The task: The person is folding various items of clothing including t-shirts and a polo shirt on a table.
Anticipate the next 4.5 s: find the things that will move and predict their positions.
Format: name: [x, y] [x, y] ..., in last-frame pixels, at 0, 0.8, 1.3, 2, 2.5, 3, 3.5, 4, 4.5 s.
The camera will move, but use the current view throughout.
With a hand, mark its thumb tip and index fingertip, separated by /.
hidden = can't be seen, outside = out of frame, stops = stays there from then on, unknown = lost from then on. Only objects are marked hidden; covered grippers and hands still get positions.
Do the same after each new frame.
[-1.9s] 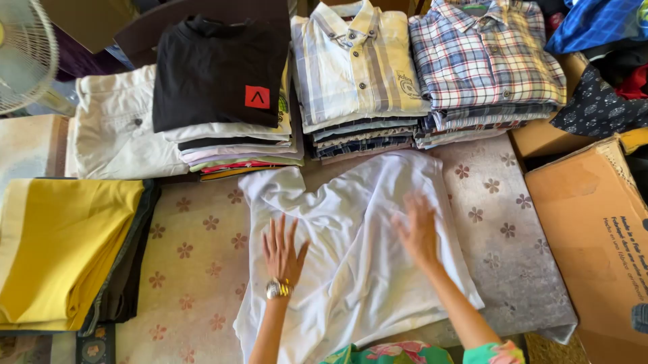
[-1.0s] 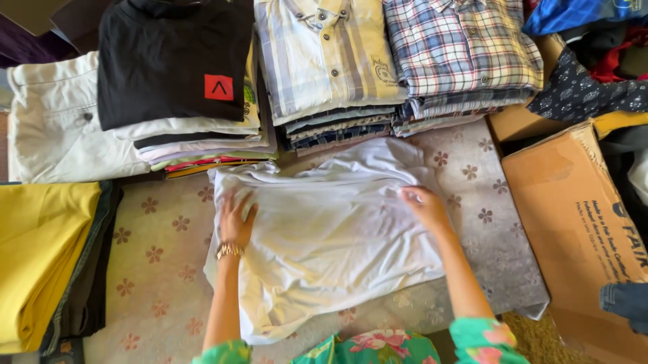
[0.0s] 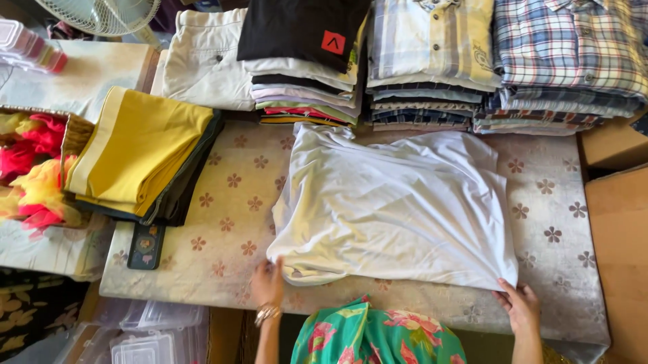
white printed t-shirt: [395, 210] [413, 208] [390, 216] [396, 231] [410, 233] [398, 223] [379, 211] [375, 210] [369, 204]
left hand: [281, 260]/[270, 260] [327, 241]/[317, 221] [256, 270]/[248, 268] [267, 246]/[255, 246] [326, 246]/[326, 241] [305, 161]/[294, 153] [306, 168]/[296, 154] [322, 163]/[312, 147] [265, 219]/[253, 216]
right hand: [502, 281]/[507, 280] [508, 282]/[510, 282] [504, 283]/[505, 282] [532, 307]/[547, 312] [489, 254]/[498, 246] [474, 179]/[492, 154] [472, 170]/[479, 165] [448, 180]/[473, 157] [506, 263]/[518, 268]

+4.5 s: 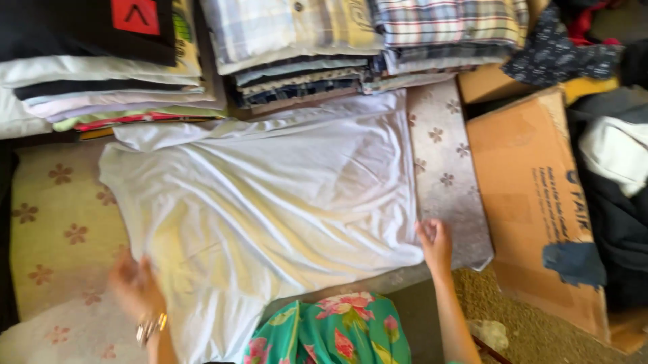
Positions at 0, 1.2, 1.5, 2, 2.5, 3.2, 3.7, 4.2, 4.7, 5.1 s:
white printed t-shirt: [273, 202] [283, 204] [287, 198] [288, 196] [293, 210] [292, 181] [293, 182] [298, 210] [302, 214] [305, 208]
left hand: [146, 259]/[127, 260] [171, 356]/[167, 346] [197, 361]/[190, 354] [190, 361]/[182, 360] [163, 358]/[137, 332] [153, 273]/[140, 272] [164, 265]/[156, 266] [137, 321]/[124, 325] [183, 232]/[172, 209] [182, 211]/[175, 205]
right hand: [415, 225]/[425, 224] [425, 267]/[429, 263] [427, 275]/[427, 271] [418, 263]/[431, 254] [436, 261]/[445, 244] [433, 217]/[434, 216] [418, 216]/[432, 213] [435, 246]/[444, 240] [408, 225]/[411, 209] [412, 225]/[417, 219]

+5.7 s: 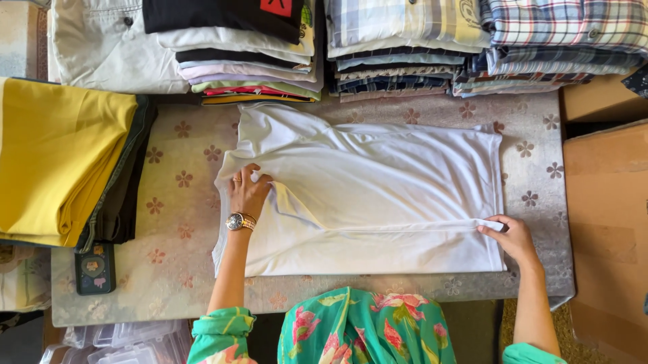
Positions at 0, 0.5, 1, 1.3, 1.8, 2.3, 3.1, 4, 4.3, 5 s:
left hand: [265, 185]/[269, 175] [231, 206]/[217, 199] [224, 257]/[216, 258] [218, 265]/[206, 263] [258, 231]/[244, 216] [265, 230]/[238, 211] [237, 245]/[228, 236] [232, 244]/[226, 241] [225, 231]/[216, 226] [242, 126]/[236, 125]
right hand: [478, 231]/[484, 225] [496, 230]/[515, 229] [496, 251]/[506, 253] [502, 258]/[511, 258] [410, 225]/[416, 216] [294, 199]/[291, 171] [279, 213]/[280, 196] [326, 214]/[321, 209] [427, 174]/[424, 163] [476, 135]/[482, 128]

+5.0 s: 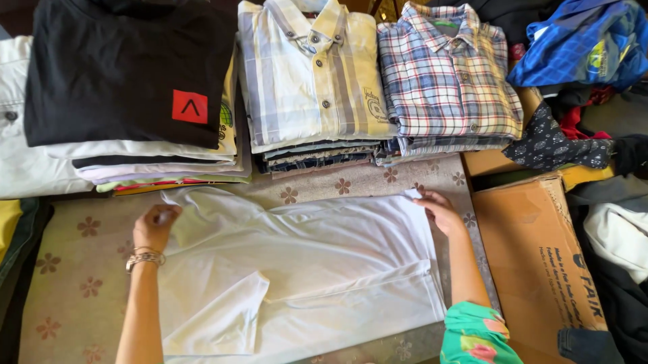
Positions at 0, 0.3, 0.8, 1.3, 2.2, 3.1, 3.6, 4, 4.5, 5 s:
white printed t-shirt: [302, 275] [299, 283] [299, 287] [312, 313] [304, 309] [309, 309] [315, 309] [317, 314] [306, 311] [259, 321]
left hand: [179, 211]/[172, 209] [162, 203]/[155, 203] [161, 234]/[156, 217] [164, 344]/[151, 313] [162, 283]/[155, 274] [194, 280]/[178, 262] [214, 300]/[207, 289] [222, 300]/[205, 279] [231, 326]/[202, 310] [292, 294]/[295, 285]
right hand: [415, 203]/[419, 195] [421, 200]/[423, 192] [430, 218]/[431, 210] [453, 289]/[454, 283] [430, 239]/[443, 241] [394, 261]/[407, 239] [409, 269]/[422, 250] [389, 300]/[401, 278] [424, 270]/[445, 268] [306, 337]/[318, 300]

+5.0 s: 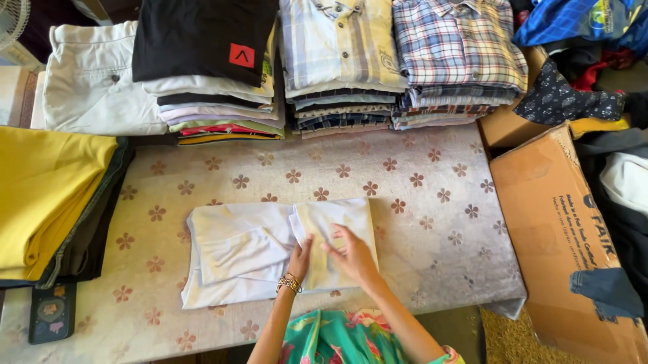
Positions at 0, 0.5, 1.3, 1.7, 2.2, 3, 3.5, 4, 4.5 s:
white printed t-shirt: [281, 251] [291, 246] [310, 237] [303, 236] [307, 238] [309, 234] [308, 235] [291, 259] [315, 231]
left hand: [309, 238]/[313, 236] [283, 244]/[279, 236] [275, 240]/[293, 237] [287, 242]/[278, 226] [285, 269]/[259, 242] [285, 218]/[266, 197] [273, 269]/[247, 262] [245, 267]/[250, 249] [282, 251]/[272, 240]
right hand: [321, 249]/[332, 225] [362, 236]/[380, 227] [325, 242]/[333, 215] [301, 259]/[306, 240] [314, 232]/[321, 205] [315, 239]/[324, 210] [279, 296]/[277, 262] [297, 252]/[289, 240] [362, 235]/[364, 230]

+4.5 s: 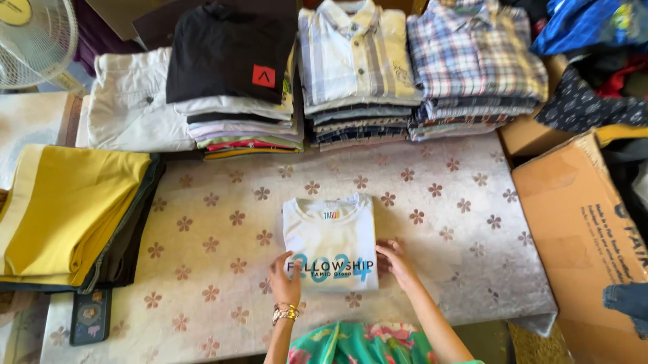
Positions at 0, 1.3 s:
left hand: [298, 262]/[288, 252] [344, 299]/[340, 271]
right hand: [377, 247]/[379, 242] [369, 278]/[382, 258]

